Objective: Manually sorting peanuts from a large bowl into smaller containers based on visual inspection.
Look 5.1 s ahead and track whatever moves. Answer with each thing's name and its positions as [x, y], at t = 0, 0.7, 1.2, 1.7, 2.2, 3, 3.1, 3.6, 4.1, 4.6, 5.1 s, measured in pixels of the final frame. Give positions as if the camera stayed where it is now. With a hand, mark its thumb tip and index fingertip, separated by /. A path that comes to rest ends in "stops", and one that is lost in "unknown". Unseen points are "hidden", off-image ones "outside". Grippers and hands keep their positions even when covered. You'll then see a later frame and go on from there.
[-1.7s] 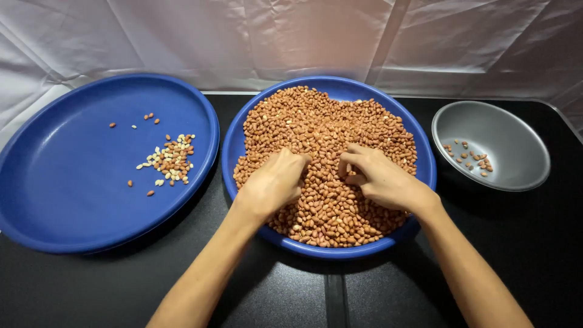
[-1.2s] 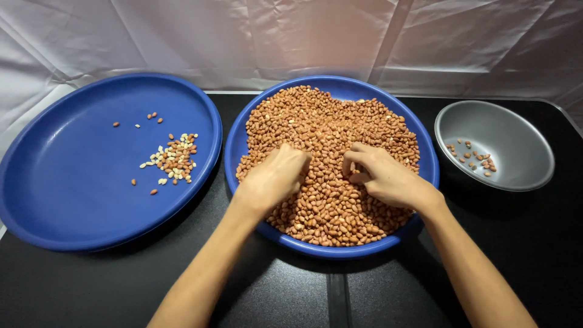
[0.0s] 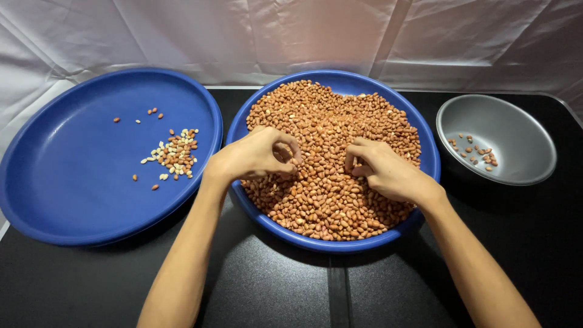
reddish-brown peanut: hidden hidden hidden [150, 188] [86, 201] stops
left hand: [294, 172]/[300, 165] [293, 168]/[294, 164] [290, 165]/[290, 164] [174, 136]/[176, 138] [249, 155]/[251, 131] [306, 144]/[308, 135] [304, 146]/[305, 140] [299, 177]/[301, 172] [291, 184]/[302, 167] [295, 184]/[304, 173] [293, 175]/[301, 177]
right hand: [353, 171]/[342, 167] [353, 171]/[347, 170] [354, 169]/[352, 173] [353, 171]/[352, 174] [363, 164]/[363, 164] [367, 165]/[368, 164] [366, 165]/[364, 164] [355, 172]/[354, 167] [350, 168]/[346, 165] [351, 168]/[350, 165] [357, 163]/[355, 163]

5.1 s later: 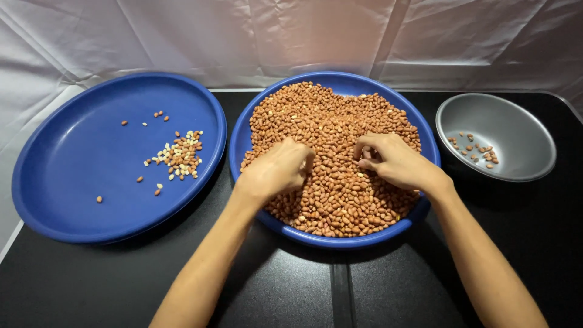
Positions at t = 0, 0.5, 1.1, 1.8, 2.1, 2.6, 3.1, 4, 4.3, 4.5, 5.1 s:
left hand: [295, 174]/[304, 175] [207, 135]/[211, 131] [257, 138]/[260, 124] [336, 149]/[336, 131] [331, 141]/[335, 136] [323, 153]/[346, 139] [329, 166]/[347, 153] [311, 170]/[335, 144] [325, 166]/[334, 151] [323, 167]/[335, 148] [306, 169]/[331, 141]
right hand: [358, 161]/[355, 161] [358, 162]/[358, 160] [393, 151]/[384, 133] [378, 162]/[344, 136] [362, 149]/[344, 136] [364, 154]/[340, 147] [361, 156]/[350, 151] [358, 170]/[357, 160] [357, 166]/[356, 163] [359, 163]/[357, 162] [362, 162]/[356, 155]

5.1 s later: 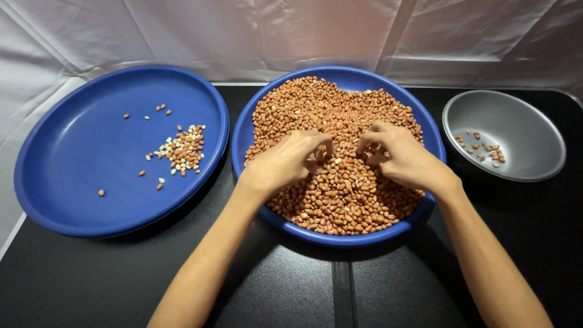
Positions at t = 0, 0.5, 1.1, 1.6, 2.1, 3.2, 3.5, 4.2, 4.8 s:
left hand: [309, 166]/[335, 138] [321, 164]/[340, 141] [316, 165]/[344, 142] [335, 168]/[348, 150] [331, 165]/[353, 138] [318, 165]/[341, 141] [316, 162]/[342, 139] [303, 183]/[297, 177] [306, 176]/[301, 178]
right hand: [366, 160]/[359, 153] [367, 166]/[362, 165] [369, 163]/[356, 157] [358, 167]/[353, 161] [355, 174]/[345, 168] [362, 162]/[358, 161] [359, 165]/[353, 163] [362, 160]/[353, 159] [369, 160]/[357, 156]

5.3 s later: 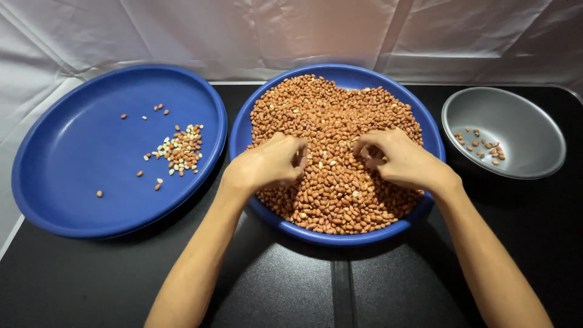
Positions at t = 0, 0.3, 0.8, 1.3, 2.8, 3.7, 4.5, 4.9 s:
left hand: [301, 168]/[299, 167] [293, 185]/[298, 181] [308, 158]/[316, 154] [328, 154]/[337, 147] [343, 159]/[371, 136] [188, 129]/[178, 113] [314, 172]/[317, 162] [327, 158]/[332, 147]
right hand: [366, 164]/[358, 161] [363, 170]/[356, 164] [363, 169]/[365, 166] [354, 158]/[351, 155] [356, 157]/[345, 117] [366, 146]/[355, 127] [336, 169]/[336, 163] [342, 158]/[343, 151]

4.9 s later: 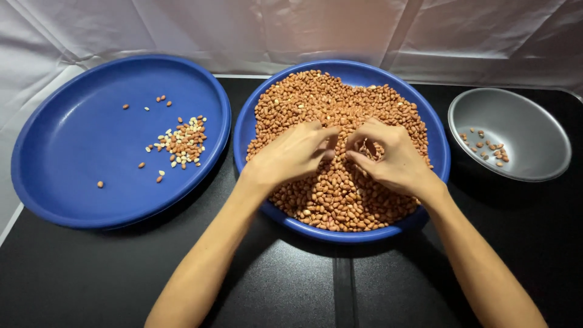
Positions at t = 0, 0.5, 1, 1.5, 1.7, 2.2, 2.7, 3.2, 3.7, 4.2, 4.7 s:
left hand: [332, 155]/[337, 144] [354, 162]/[370, 145] [201, 108]/[208, 103] [318, 149]/[327, 128] [325, 155]/[336, 136] [314, 142]/[317, 138] [307, 141]/[307, 136] [314, 133]/[321, 116] [321, 132]/[321, 128] [324, 141]/[334, 118] [327, 156]/[330, 151]
right hand: [348, 155]/[349, 149] [350, 154]/[366, 130] [367, 145]/[375, 138] [374, 153]/[365, 144] [371, 159]/[365, 148] [381, 148]/[376, 143] [380, 148]/[376, 143] [387, 148]/[378, 146] [388, 151]/[373, 147] [363, 159]/[360, 156] [369, 160]/[366, 155]

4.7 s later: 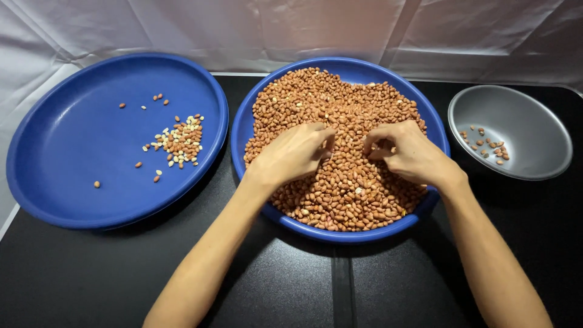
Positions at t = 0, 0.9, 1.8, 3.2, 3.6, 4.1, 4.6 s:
left hand: [327, 154]/[330, 149] [332, 169]/[347, 149] [343, 179]/[350, 175] [315, 153]/[328, 130] [324, 166]/[335, 156] [326, 170]/[347, 149] [318, 174]/[336, 157]
right hand: [369, 158]/[366, 154] [371, 165]/[371, 158] [369, 178]/[369, 175] [362, 197]/[366, 197] [374, 172]/[375, 170] [376, 167]/[370, 162] [395, 161]/[377, 158]

